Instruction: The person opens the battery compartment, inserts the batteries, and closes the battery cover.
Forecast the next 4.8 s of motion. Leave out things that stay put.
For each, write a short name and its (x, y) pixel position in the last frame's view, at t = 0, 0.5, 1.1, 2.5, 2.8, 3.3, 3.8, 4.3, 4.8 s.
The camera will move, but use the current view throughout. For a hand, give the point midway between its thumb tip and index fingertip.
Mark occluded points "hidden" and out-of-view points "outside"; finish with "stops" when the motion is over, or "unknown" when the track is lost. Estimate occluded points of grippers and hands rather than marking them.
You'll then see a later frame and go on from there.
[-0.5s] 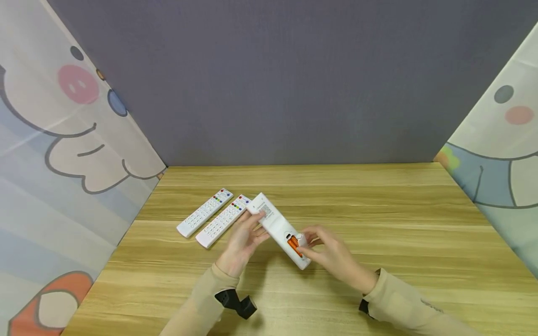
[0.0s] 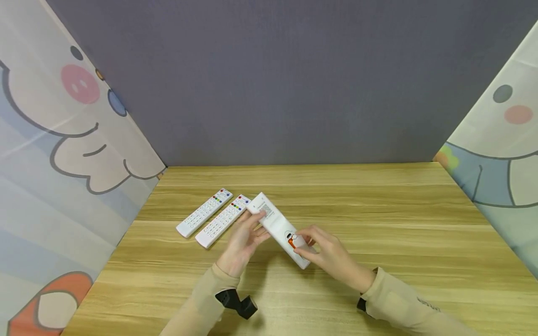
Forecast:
right hand: (296, 249) (293, 249) (294, 257) (296, 259) (296, 260) (298, 262) stops

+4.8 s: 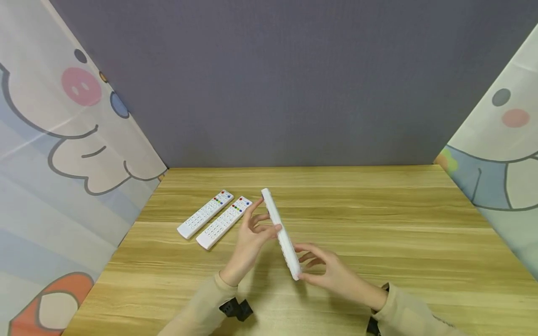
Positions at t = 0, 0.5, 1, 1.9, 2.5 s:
white remote control: (282, 234) (271, 234) (258, 235) (245, 235) (245, 236)
left hand: (270, 215) (266, 216) (262, 221) (255, 226) (255, 228)
right hand: (297, 267) (318, 263) (340, 255) (356, 246) (359, 245)

